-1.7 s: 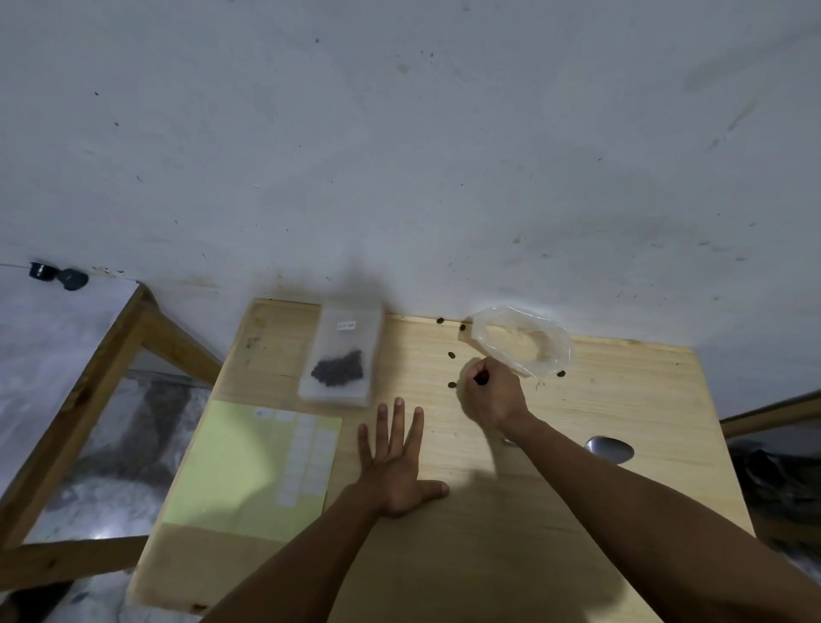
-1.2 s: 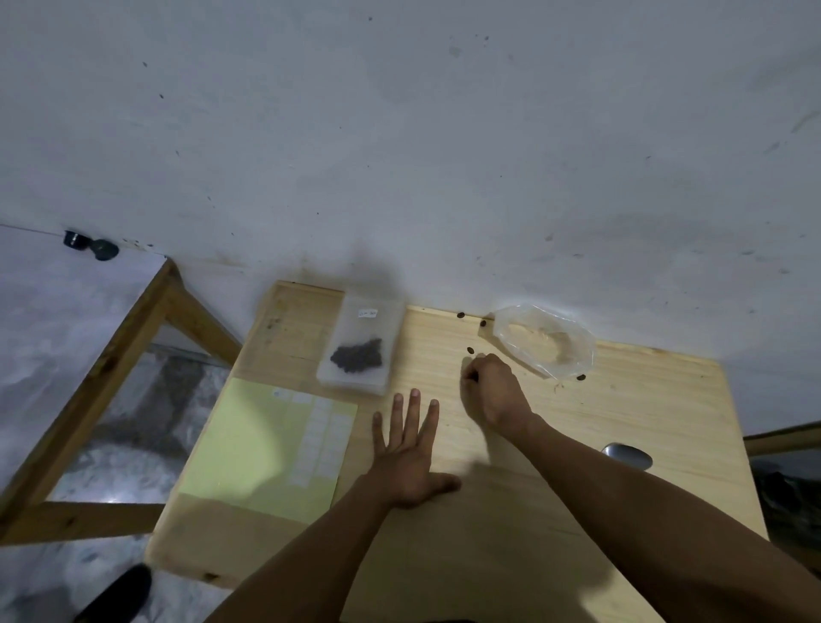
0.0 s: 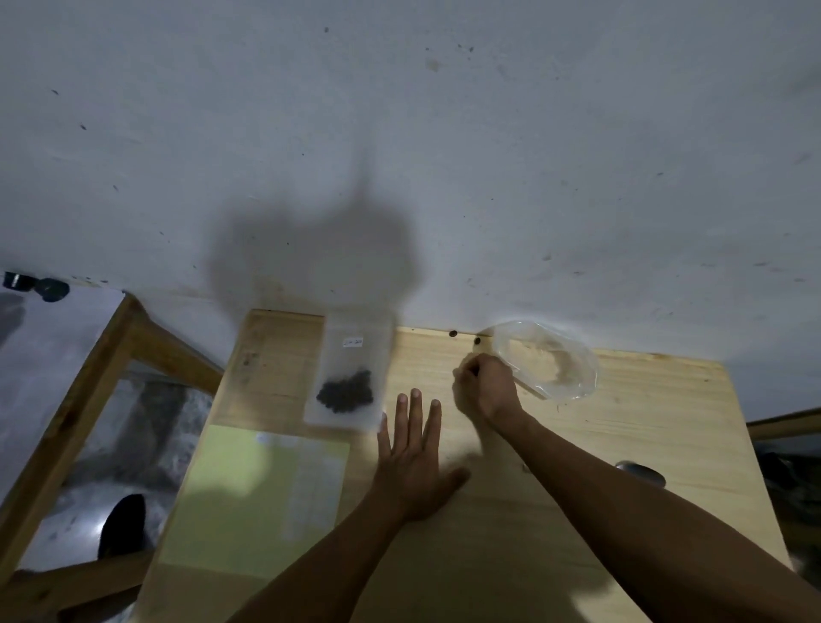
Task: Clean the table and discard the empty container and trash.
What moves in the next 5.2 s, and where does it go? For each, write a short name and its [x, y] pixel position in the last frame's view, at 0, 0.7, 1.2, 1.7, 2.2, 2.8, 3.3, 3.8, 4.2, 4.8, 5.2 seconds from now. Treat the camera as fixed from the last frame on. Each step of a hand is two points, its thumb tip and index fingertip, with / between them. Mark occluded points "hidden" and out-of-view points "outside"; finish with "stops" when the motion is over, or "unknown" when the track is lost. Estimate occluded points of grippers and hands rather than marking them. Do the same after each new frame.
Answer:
handful of coffee beans: [472, 370] [493, 342] [493, 341] [475, 345] [459, 345] [488, 415] [630, 439] [628, 451] [626, 462] [624, 479] outside
left hand: [472, 469]/[434, 398] [469, 468]/[434, 398] [470, 468]/[434, 399] [469, 468]/[434, 399] [469, 468]/[433, 399] [468, 468]/[436, 399] [464, 479]/[436, 413] [459, 513]/[441, 449] [459, 514]/[442, 449] [460, 511]/[436, 447] [488, 582]/[515, 541]
right hand: [468, 374]/[460, 380] [480, 340]/[484, 338] [486, 339]/[479, 344] [469, 342]/[460, 344] [459, 348]/[448, 347] [478, 407]/[475, 398] [619, 421]/[612, 421] [603, 403]/[595, 400] [595, 407]/[590, 406] [613, 466]/[626, 466] [670, 608]/[660, 595]

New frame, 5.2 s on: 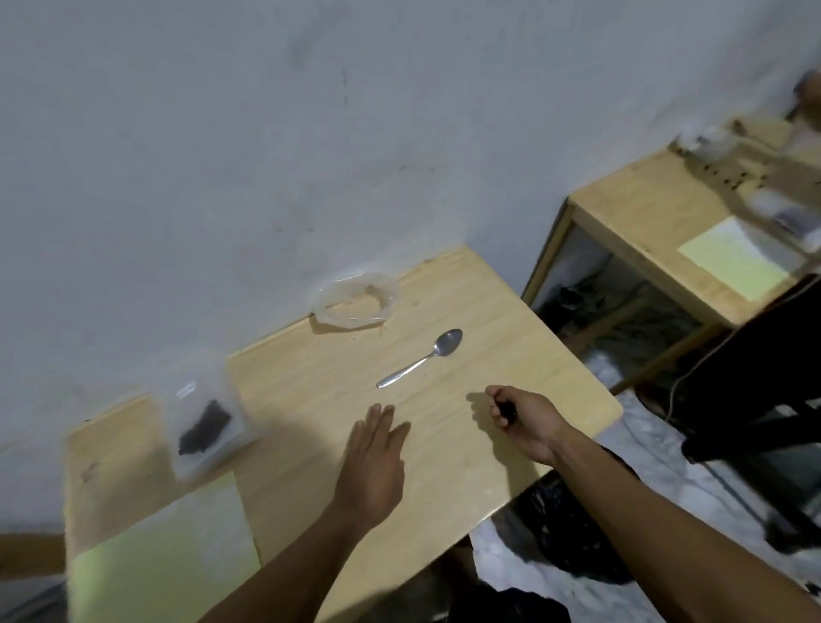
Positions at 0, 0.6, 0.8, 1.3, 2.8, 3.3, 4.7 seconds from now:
empty clear plastic bag: [357, 301] [357, 301] [357, 301] [357, 301] [357, 301] [357, 301] [660, 361]
left hand: [397, 482]/[401, 441] [542, 422]/[545, 382] [543, 430]/[540, 388] [549, 428]/[542, 386] [421, 450]/[425, 407] [364, 453]/[345, 407] [492, 426]/[483, 380]
right hand: [496, 400]/[486, 396] [666, 490]/[659, 480] [656, 503]/[651, 498] [647, 479]/[639, 482] [481, 301]/[475, 293] [383, 295]/[395, 271] [707, 390]/[695, 388]

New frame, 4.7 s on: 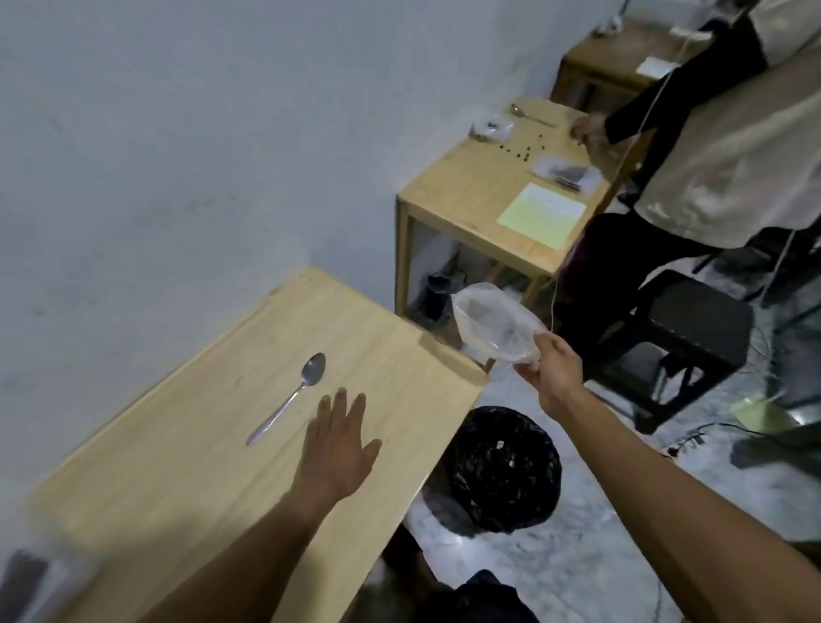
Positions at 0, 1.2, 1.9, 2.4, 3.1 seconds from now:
empty clear plastic bag: [496, 324] [480, 465] [480, 465] hidden hidden
metal spoon: [293, 394] [293, 394] [290, 396] [269, 355] [266, 348]
left hand: [377, 437]/[357, 395] [357, 459]/[344, 412] [238, 512]/[194, 486] [224, 489]/[181, 470] [216, 486]/[171, 464]
right hand: [534, 337]/[527, 337] [440, 335]/[456, 318] [302, 380]/[306, 384] [262, 357]/[255, 334] [256, 332]/[255, 331]

